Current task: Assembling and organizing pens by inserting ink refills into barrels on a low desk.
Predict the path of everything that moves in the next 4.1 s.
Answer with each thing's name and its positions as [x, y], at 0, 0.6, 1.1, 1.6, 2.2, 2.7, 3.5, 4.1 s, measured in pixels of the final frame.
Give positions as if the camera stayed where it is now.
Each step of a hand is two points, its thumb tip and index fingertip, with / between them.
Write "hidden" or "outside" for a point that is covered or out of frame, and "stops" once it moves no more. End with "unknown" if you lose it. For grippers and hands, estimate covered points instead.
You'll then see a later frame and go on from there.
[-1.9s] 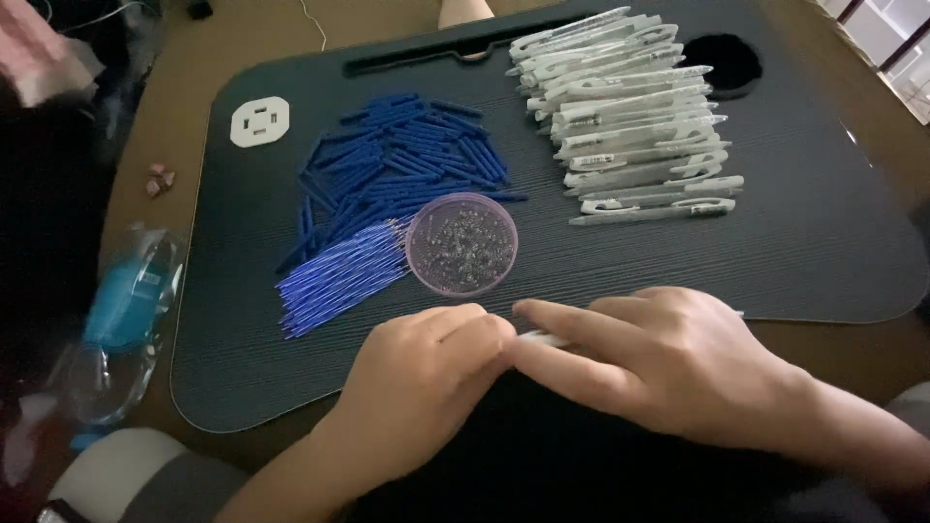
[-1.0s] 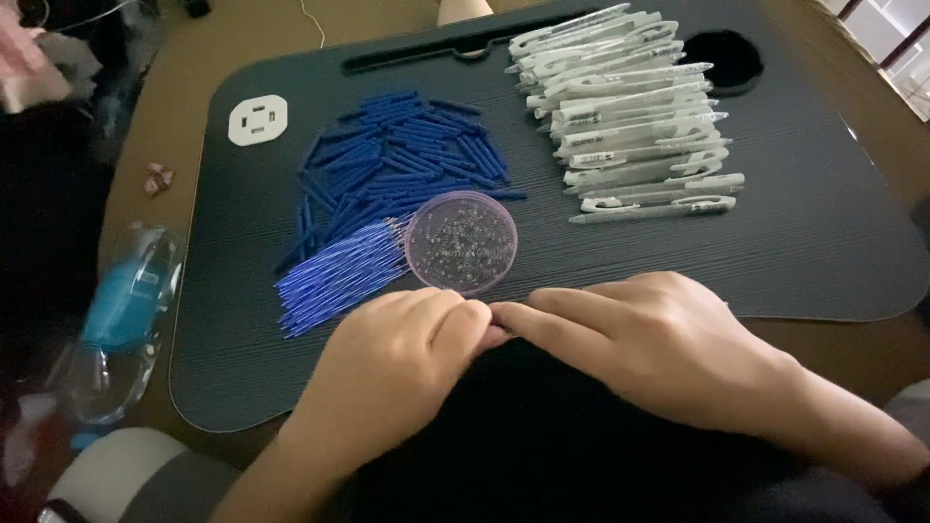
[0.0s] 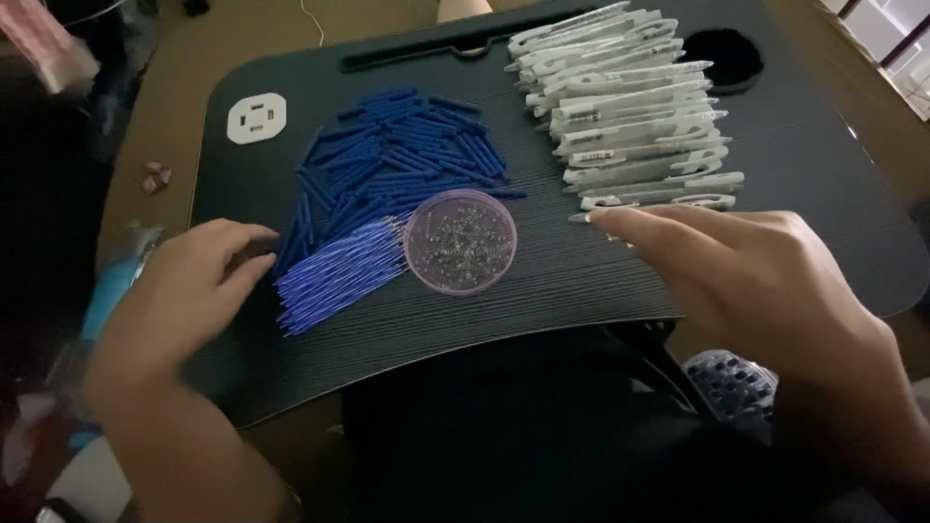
white and clear pen barrel: [676, 225] [674, 222] [673, 221] [671, 222] [644, 237] [638, 232] [496, 186] [552, 153]
short blue plastic pen part: [285, 247] [290, 238] [299, 234] [312, 230] hidden hidden hidden hidden
left hand: [256, 266]/[267, 244] [267, 266]/[279, 241] [271, 258]/[291, 230] [275, 256]/[303, 233] [280, 270]/[285, 276] [267, 276]/[272, 267] [419, 286]/[421, 263] [287, 290]/[292, 284]
right hand: [653, 262]/[614, 220] [650, 258]/[612, 218] [647, 253]/[610, 214] [643, 259]/[605, 218] [635, 287]/[561, 224] [615, 249]/[567, 201] [472, 230]/[442, 234] [522, 203]/[504, 208]

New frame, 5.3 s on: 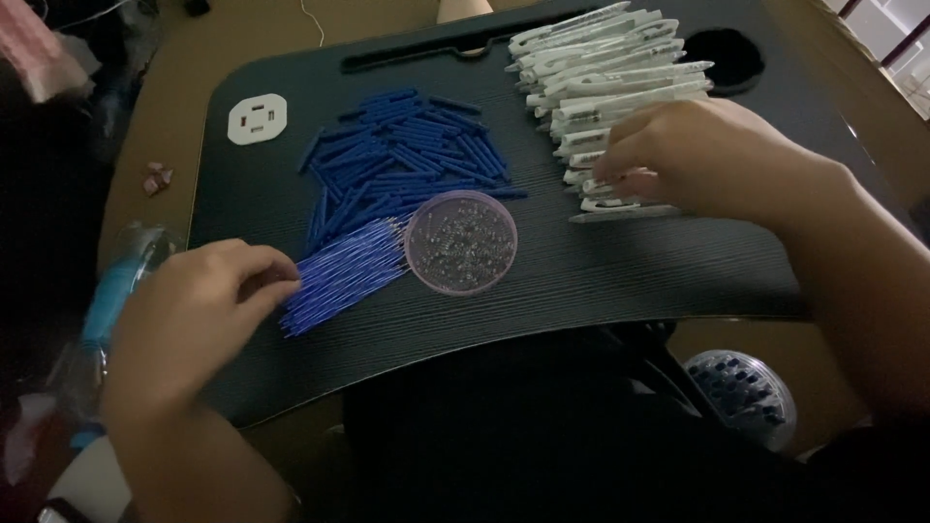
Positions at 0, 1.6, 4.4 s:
right hand: [619, 189]/[603, 179] [903, 453]/[859, 413] unknown

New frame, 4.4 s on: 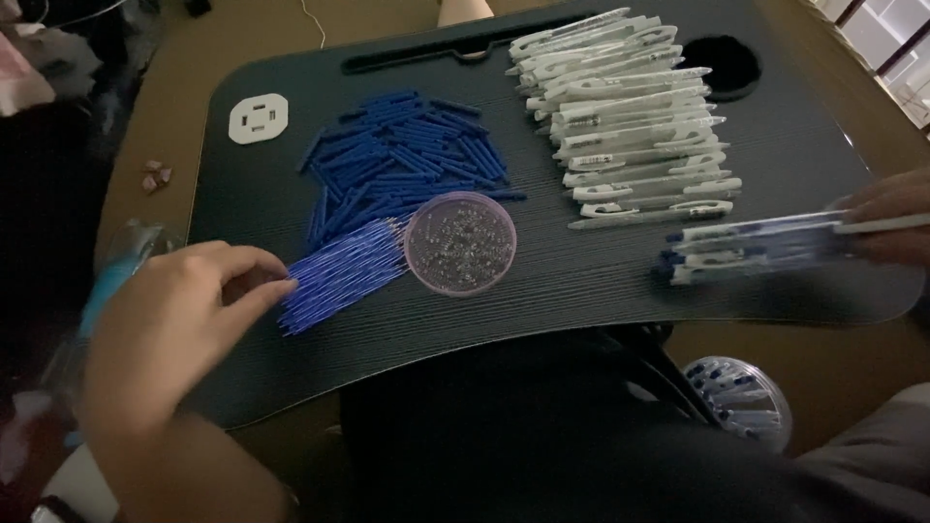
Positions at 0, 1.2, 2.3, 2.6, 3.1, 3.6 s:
assembled blue pen with white clip: hidden hidden [857, 383] [716, 359] [652, 341] [538, 326]
left hand: [276, 293]/[272, 284] [270, 291]/[263, 279] [329, 307]/[309, 287] [479, 369]/[462, 329] [503, 390]/[505, 360] [427, 357]/[427, 356]

